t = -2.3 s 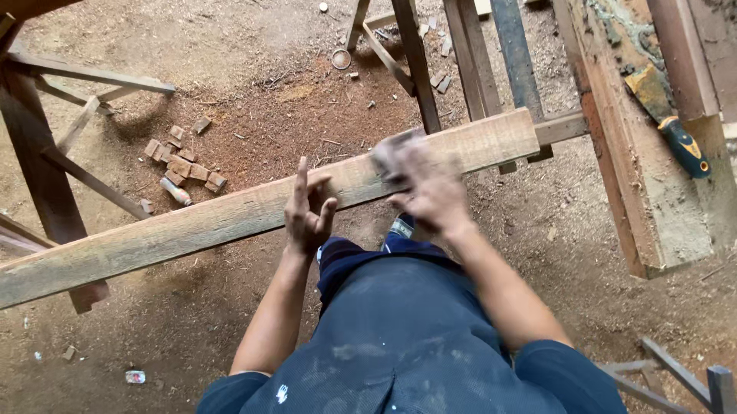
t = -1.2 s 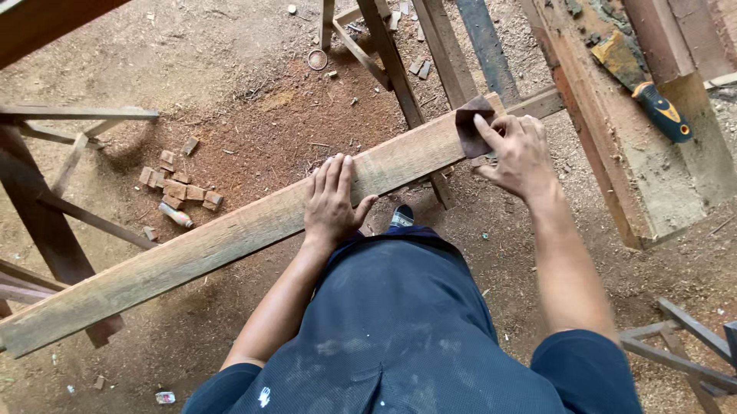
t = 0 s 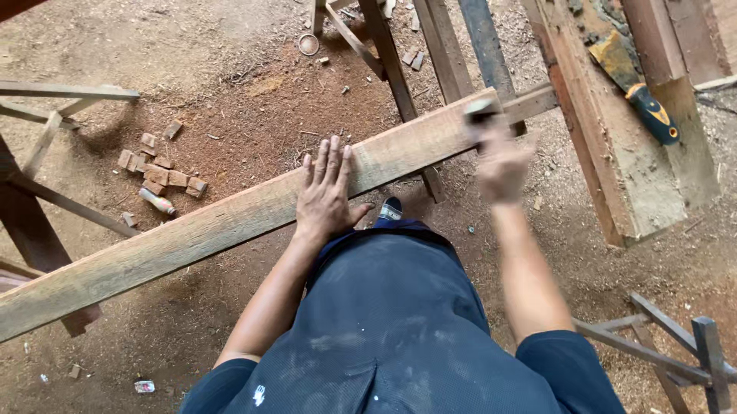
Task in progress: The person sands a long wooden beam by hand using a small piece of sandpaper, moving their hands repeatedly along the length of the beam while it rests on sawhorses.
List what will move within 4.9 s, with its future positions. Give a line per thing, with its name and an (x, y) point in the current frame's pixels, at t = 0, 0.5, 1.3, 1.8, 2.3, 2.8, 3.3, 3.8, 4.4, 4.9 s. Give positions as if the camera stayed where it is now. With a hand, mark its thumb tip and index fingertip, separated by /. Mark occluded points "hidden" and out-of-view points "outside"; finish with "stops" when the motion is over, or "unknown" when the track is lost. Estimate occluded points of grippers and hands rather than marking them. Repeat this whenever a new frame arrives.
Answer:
small piece of brown sandpaper: (481, 116) (409, 135) (452, 128) (405, 147) (496, 116) (475, 126) (405, 135) (379, 161) (264, 190) (266, 190)
left hand: (372, 207)/(343, 146) (375, 206)/(343, 149) (373, 200)/(352, 150) (373, 202)/(353, 149) (372, 202)/(350, 149) (373, 198)/(348, 145) (375, 200)/(340, 140) (380, 182)/(379, 161) (272, 195)/(275, 188) (261, 191)/(273, 189)
right hand: (475, 139)/(470, 134) (439, 154)/(433, 141) (464, 146)/(457, 124) (428, 143)/(426, 143) (471, 138)/(466, 128) (454, 166)/(452, 142) (419, 157)/(409, 145) (402, 157)/(398, 147) (417, 99)/(432, 88) (423, 93)/(435, 86)

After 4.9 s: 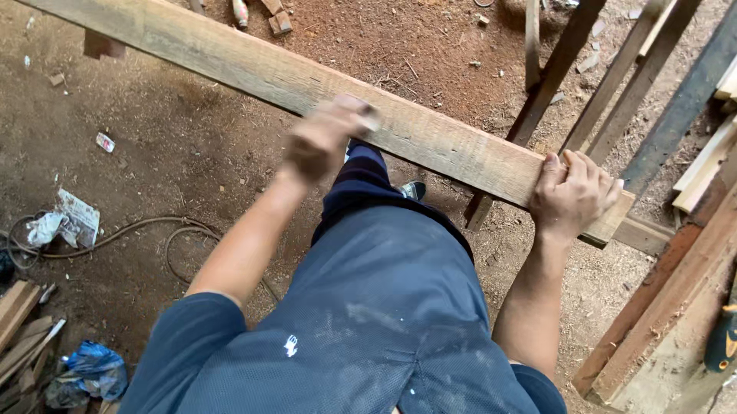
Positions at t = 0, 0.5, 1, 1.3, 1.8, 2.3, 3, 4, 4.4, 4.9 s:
small piece of brown sandpaper: (362, 118) (416, 141) (434, 141) (307, 72) (295, 99) (397, 136) (362, 104) (122, 42) (175, 51) (117, 25)
left hand: (358, 116)/(367, 123) (399, 131)/(410, 134) (414, 140)/(421, 136) (315, 81)/(316, 80) (290, 110)/(309, 106) (382, 143)/(395, 135) (354, 112)/(363, 103) (127, 49)/(131, 45) (184, 64)/(196, 63) (119, 39)/(132, 36)
right hand: (553, 150)/(565, 153) (474, 144)/(502, 113) (467, 137)/(495, 110) (469, 137)/(496, 110) (476, 123)/(492, 101) (478, 114)/(492, 95) (377, 103)/(393, 57) (296, 143)/(307, 68) (292, 134)/(297, 56) (269, 124)/(275, 50)

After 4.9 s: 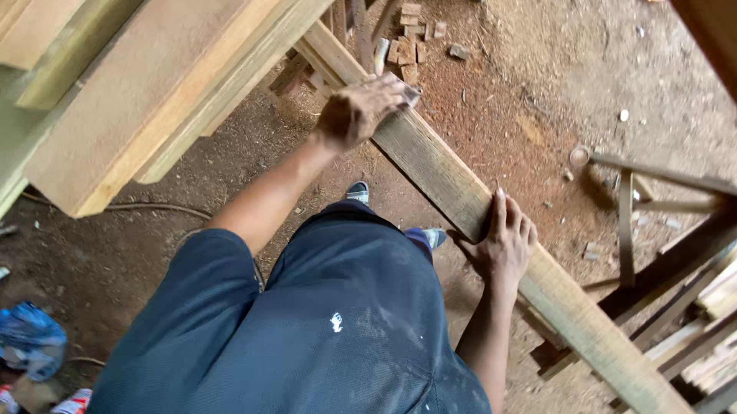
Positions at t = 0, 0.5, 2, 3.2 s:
small piece of brown sandpaper: (405, 97) (381, 97) (401, 173) (421, 209)
left hand: (400, 110)/(407, 109) (385, 115)/(387, 114) (372, 141)/(388, 111) (360, 184)/(407, 131)
right hand: (446, 233)/(501, 190) (442, 231)/(497, 183) (380, 186)/(417, 165) (424, 225)/(431, 212)

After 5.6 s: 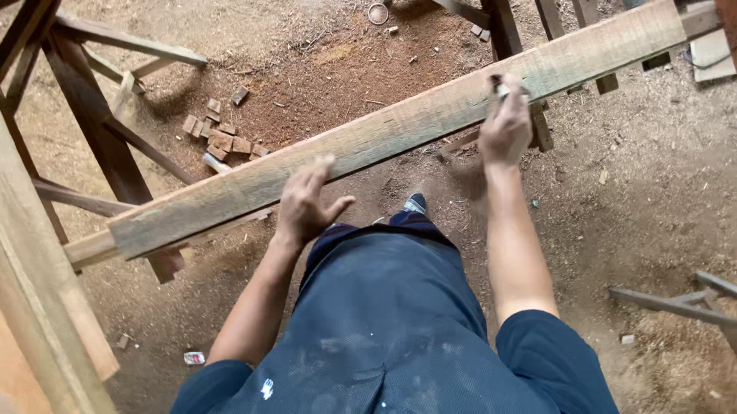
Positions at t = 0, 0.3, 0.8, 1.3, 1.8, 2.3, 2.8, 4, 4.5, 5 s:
small piece of brown sandpaper: (502, 89) (372, 135) (439, 109) (473, 100) (511, 76) (582, 57) (563, 70) (630, 64) (618, 39) (598, 33)
left hand: (358, 204)/(332, 154) (368, 168)/(325, 118) (384, 179)/(340, 110) (394, 174)/(377, 90) (415, 159)/(405, 90) (412, 159)/(403, 87) (414, 159)/(405, 89) (433, 160)/(428, 111) (453, 137)/(452, 112) (503, 125)/(493, 56)
right hand: (490, 96)/(483, 89) (380, 146)/(370, 134) (435, 115)/(429, 109) (454, 108)/(470, 87) (489, 70)/(499, 62) (559, 50)/(554, 53) (524, 71)/(515, 70) (598, 61)/(582, 73) (571, 46)/(569, 42) (564, 48)/(581, 15)

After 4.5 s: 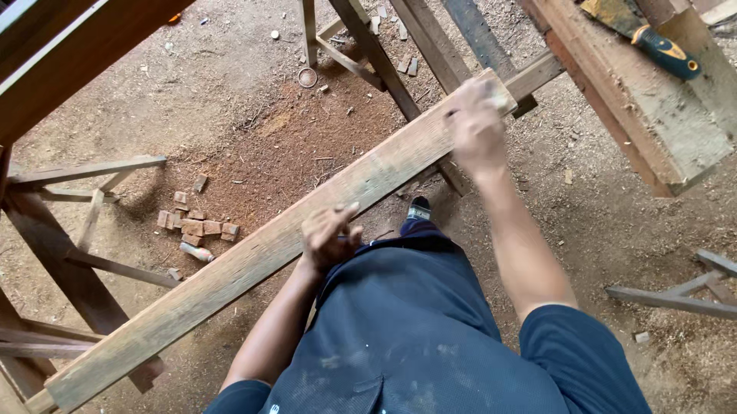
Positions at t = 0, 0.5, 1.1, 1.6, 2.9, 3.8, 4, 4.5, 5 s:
small piece of brown sandpaper: (486, 94) (456, 108) (467, 102) (444, 105) (466, 107) (406, 140) (482, 91) hidden hidden
left hand: (366, 222)/(359, 197) (410, 197)/(377, 139) (402, 189)/(379, 131) (404, 184)/(377, 129) (398, 203)/(348, 153) (403, 205)/(354, 157) (406, 205)/(355, 155) (345, 250)/(283, 202) (308, 273)/(263, 226)
right hand: (445, 112)/(446, 104) (431, 128)/(435, 96) (428, 137)/(448, 102) (414, 167)/(435, 107) (444, 116)/(448, 99) (389, 191)/(387, 136) (444, 132)/(463, 83) (393, 182)/(398, 138) (297, 269)/(292, 217)

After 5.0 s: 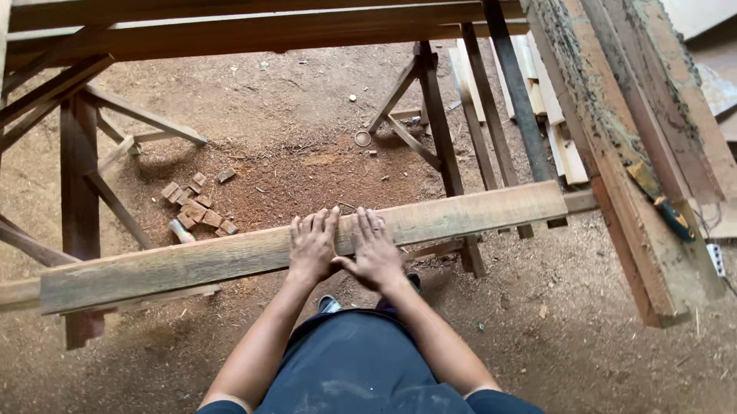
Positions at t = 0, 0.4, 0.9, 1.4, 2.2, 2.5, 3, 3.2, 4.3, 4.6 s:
left hand: (345, 264)/(335, 205) (340, 272)/(329, 211) (340, 271)/(330, 213) (345, 271)/(334, 216) (350, 273)/(338, 217) (350, 271)/(339, 216) (349, 252)/(341, 210) (359, 268)/(345, 214) (329, 275)/(304, 217) (334, 274)/(306, 218)
right hand: (342, 256)/(363, 210) (397, 226)/(432, 221) (426, 212)/(470, 193) (419, 220)/(454, 195) (381, 234)/(408, 204) (385, 246)/(404, 212) (331, 246)/(353, 212) (402, 226)/(429, 215) (323, 261)/(340, 220) (406, 233)/(437, 215)

